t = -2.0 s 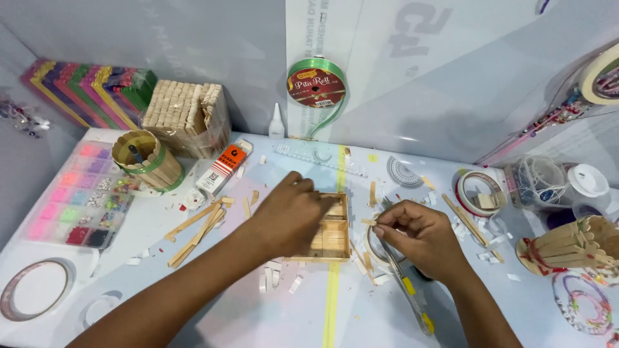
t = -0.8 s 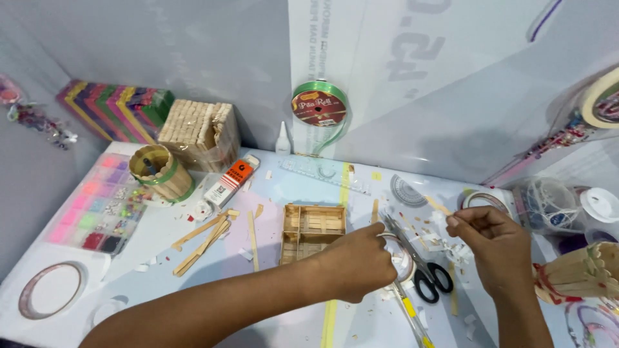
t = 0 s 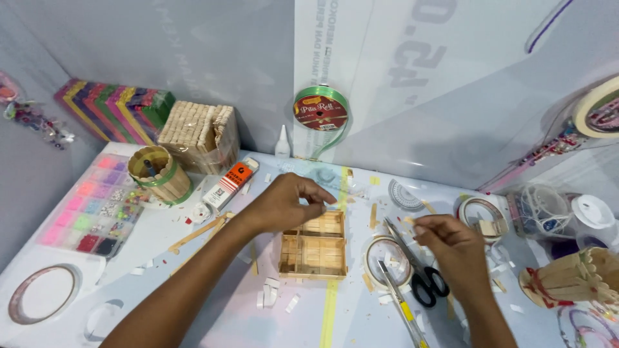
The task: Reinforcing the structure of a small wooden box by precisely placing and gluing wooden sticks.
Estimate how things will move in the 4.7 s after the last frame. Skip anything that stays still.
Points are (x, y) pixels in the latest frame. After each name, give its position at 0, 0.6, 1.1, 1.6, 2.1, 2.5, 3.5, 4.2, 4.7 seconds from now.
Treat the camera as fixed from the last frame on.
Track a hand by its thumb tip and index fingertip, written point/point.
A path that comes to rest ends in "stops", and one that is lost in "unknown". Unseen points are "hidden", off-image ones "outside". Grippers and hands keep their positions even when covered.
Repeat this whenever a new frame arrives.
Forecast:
short wooden stick piece: (408, 221) (377, 239) (368, 248) (357, 260) (351, 266) (360, 260) (357, 256) (348, 265) hidden
left hand: (322, 206)/(334, 203) (323, 217)/(338, 212) (212, 218)/(219, 220) (345, 254)/(341, 254) (351, 265)/(337, 274) (335, 250)/(334, 262) (342, 259)/(345, 250) (348, 261)/(349, 265) (322, 239)/(325, 240)
right hand: (417, 233)/(416, 224) (378, 245)/(378, 248) (374, 265)/(364, 266) (368, 265)/(363, 236) (355, 271)/(355, 273) (369, 265)/(367, 268) (366, 263)/(364, 269) (348, 272)/(351, 274) (394, 263)/(395, 271)

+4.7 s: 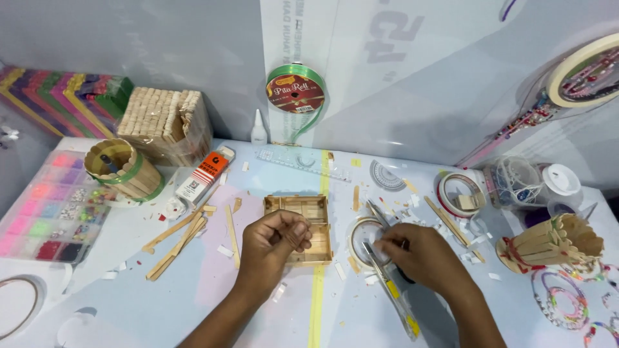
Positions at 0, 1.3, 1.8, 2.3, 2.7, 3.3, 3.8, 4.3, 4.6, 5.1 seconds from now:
yellow utility knife: (394, 290) (372, 265) (357, 268) (356, 268) (357, 265) (363, 263) (359, 259) (360, 259) stops
left hand: (304, 226)/(307, 227) (337, 259)/(332, 254) (336, 258)/(332, 254) (336, 259)/(332, 254) (334, 259)/(331, 255) (339, 258)/(337, 244) stops
right hand: (378, 245)/(379, 252) (346, 263)/(340, 248) (344, 265)/(337, 252) (344, 263)/(335, 252) (343, 266)/(336, 251) (347, 255)/(344, 243) stops

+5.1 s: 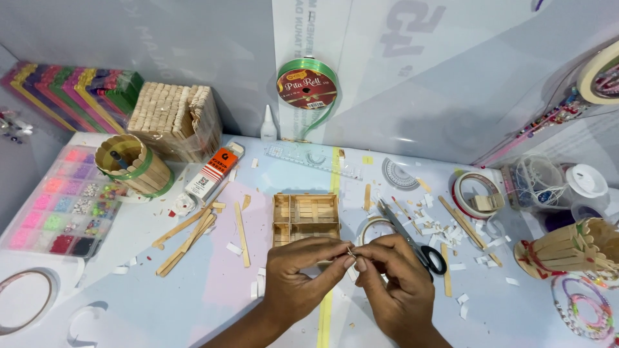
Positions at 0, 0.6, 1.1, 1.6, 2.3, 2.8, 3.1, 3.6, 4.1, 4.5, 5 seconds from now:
short wooden stick piece: (350, 251) (349, 252) (350, 253) (349, 251) (350, 253) (351, 254) (352, 254) (347, 254) (336, 250) (325, 239) (318, 245)
yellow utility knife: (384, 277) (385, 279) (385, 282) hidden hidden (378, 304) (375, 303) (369, 303) (367, 300) (367, 300) (367, 305)
left hand: (352, 259)/(350, 244) (351, 257)/(347, 246) (352, 256)/(350, 247) (350, 255)/(347, 242) (351, 256)/(348, 246) (353, 258)/(352, 249) (354, 259)/(353, 247) (344, 259)/(347, 248) (337, 252)/(339, 241) (322, 241)/(328, 230) (310, 246)/(321, 236)
right hand: (359, 262)/(357, 248) (358, 262)/(356, 250) (360, 259)/(357, 255) (364, 260)/(360, 249) (359, 262)/(354, 253) (362, 257)/(355, 254) (361, 256)/(354, 256) (357, 260)/(351, 258) (356, 257)/(350, 255) (357, 257)/(353, 257) (333, 292)/(322, 290)

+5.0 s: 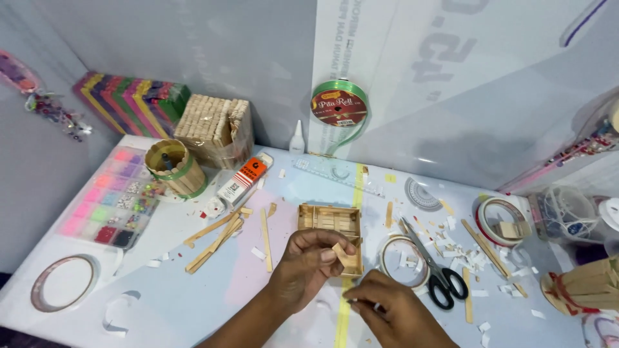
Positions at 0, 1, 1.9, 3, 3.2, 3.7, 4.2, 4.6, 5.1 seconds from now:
short wooden stick piece: (341, 254) (349, 255) (294, 210) (304, 230) stops
left hand: (334, 254)/(344, 246) (344, 252)/(354, 247) (291, 200)/(302, 196) (302, 229)/(309, 226) stops
right hand: (352, 303)/(341, 301) (364, 271)/(364, 262) (353, 241)/(348, 241) (326, 244)/(326, 241) (326, 242)/(326, 239) (325, 241)/(325, 239) (324, 237)/(328, 245) stops

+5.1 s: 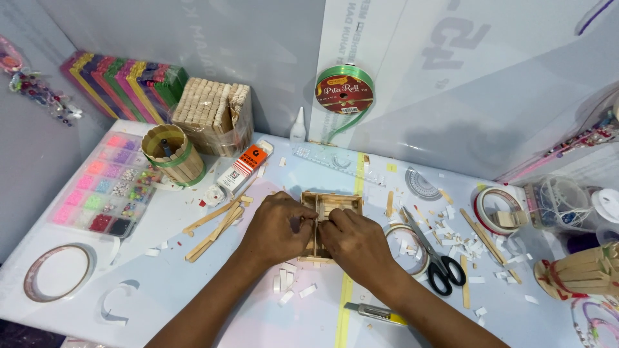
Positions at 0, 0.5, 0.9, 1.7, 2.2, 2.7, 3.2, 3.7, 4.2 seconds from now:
right hand: (326, 228)/(332, 235) (327, 224)/(332, 233) (328, 225)/(330, 230) (328, 228)/(328, 217) (328, 230)/(327, 219) (326, 227)/(327, 223) stops

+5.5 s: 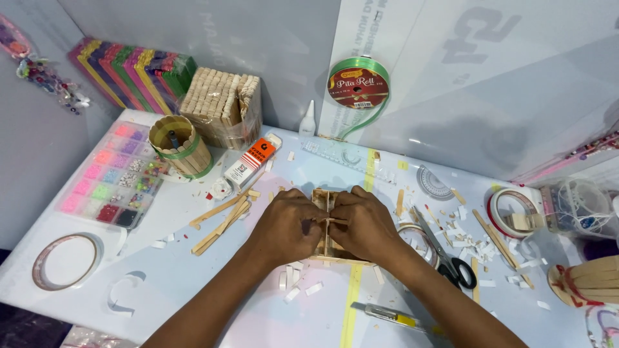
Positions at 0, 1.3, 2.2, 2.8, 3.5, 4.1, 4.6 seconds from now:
small wooden compartment box: (337, 226) (345, 227) (343, 227) (338, 229) (348, 217) (344, 221) (338, 216)
short wooden stick piece: (320, 220) (323, 218) (320, 219) (323, 249) hidden hidden hidden
left hand: (316, 226)/(329, 219) (323, 222)/(330, 219) (313, 207)/(320, 189) (314, 200)/(311, 179) (332, 227)/(333, 190) (333, 227)/(329, 189) (318, 208)/(311, 183)
right hand: (332, 225)/(332, 222) (378, 219)/(372, 215) (372, 246)/(378, 246) (369, 208)/(363, 206) (386, 188)/(382, 185) (379, 185)/(374, 180) (375, 194)/(381, 185)

